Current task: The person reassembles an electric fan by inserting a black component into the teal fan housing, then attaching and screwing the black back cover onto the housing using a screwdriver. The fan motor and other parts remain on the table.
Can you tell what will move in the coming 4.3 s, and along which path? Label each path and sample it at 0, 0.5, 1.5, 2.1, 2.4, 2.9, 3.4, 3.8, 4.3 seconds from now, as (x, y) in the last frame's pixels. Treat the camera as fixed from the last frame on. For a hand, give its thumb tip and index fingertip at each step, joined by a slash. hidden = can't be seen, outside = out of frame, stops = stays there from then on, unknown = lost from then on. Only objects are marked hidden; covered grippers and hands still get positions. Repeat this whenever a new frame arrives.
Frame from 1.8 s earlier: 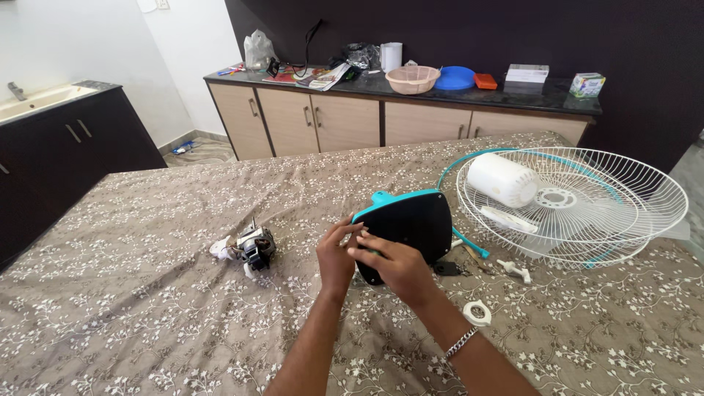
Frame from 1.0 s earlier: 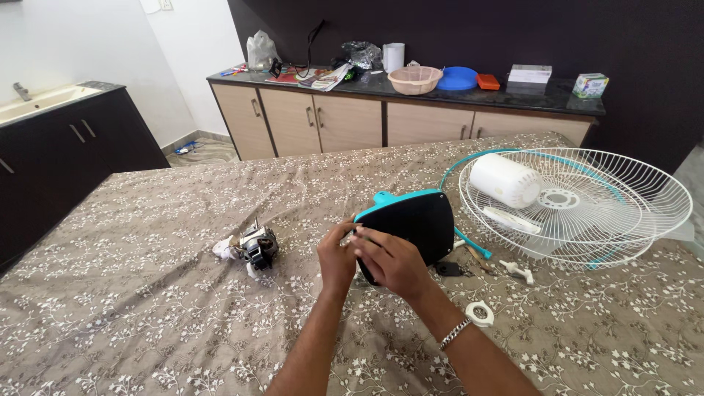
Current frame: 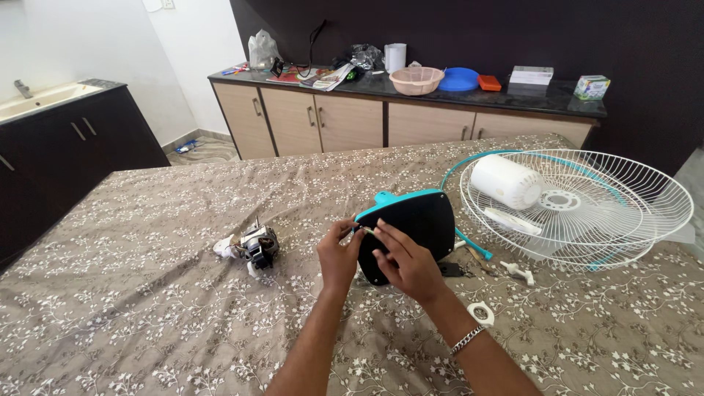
right hand: (380, 251)/(375, 234) (367, 254)/(362, 240) (380, 249)/(384, 243) (374, 252)/(379, 243) (361, 247)/(381, 246) (378, 245)/(388, 241) (381, 242)/(394, 238) (380, 244)/(395, 238) (378, 234)/(391, 245)

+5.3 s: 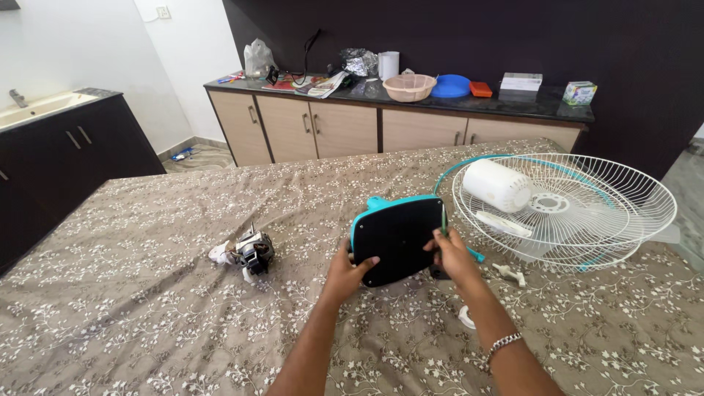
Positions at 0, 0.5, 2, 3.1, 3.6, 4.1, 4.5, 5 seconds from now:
teal fan base with black cover: (398, 238) (326, 205) (161, 321) stops
green screwdriver: (444, 225) (431, 254) (410, 266) hidden hidden hidden hidden (417, 232)
metal fan motor: (250, 252) (250, 252) (250, 252) (250, 248) (261, 250) (310, 249) (362, 255) (383, 257)
left hand: (377, 258)/(360, 236) (306, 242)/(289, 228) (122, 296)/(115, 295) (274, 254)/(234, 245) (278, 254)/(245, 247) (311, 257)/(293, 243) (358, 263)/(346, 242) (382, 268)/(367, 248)
right hand: (438, 231)/(433, 238) (427, 257)/(424, 262) (410, 274)/(407, 261) unknown

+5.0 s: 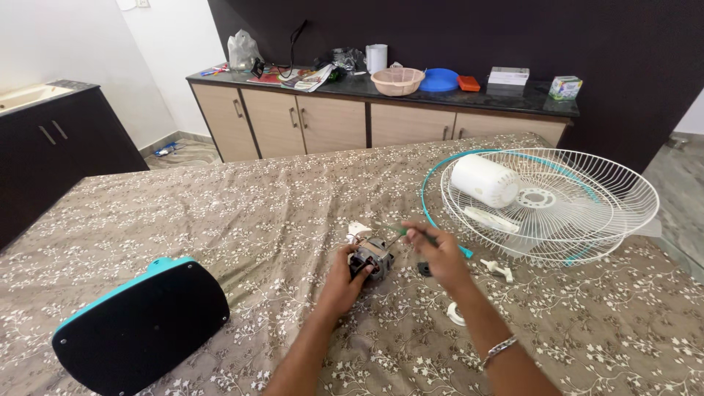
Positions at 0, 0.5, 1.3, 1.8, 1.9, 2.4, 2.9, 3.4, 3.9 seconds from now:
green screwdriver: (405, 231) (396, 253) (415, 272) (401, 278) stops
metal fan motor: (371, 256) (366, 258) (364, 257) (365, 257) (357, 251) (351, 249) (355, 254) (357, 255) (375, 256)
left hand: (370, 267)/(355, 248) (367, 288)/(350, 249) (360, 284)/(346, 253) (359, 280)/(344, 250) (354, 276)/(338, 249) (348, 274)/(330, 248) (341, 266)/(334, 253) (337, 259)/(336, 253) (357, 262)/(356, 254)
right hand: (412, 232)/(405, 226) (397, 258)/(394, 249) (411, 278)/(418, 262) (418, 269)/(423, 262) (425, 266)/(431, 258) (420, 280)/(433, 265) (415, 272)/(424, 265) stops

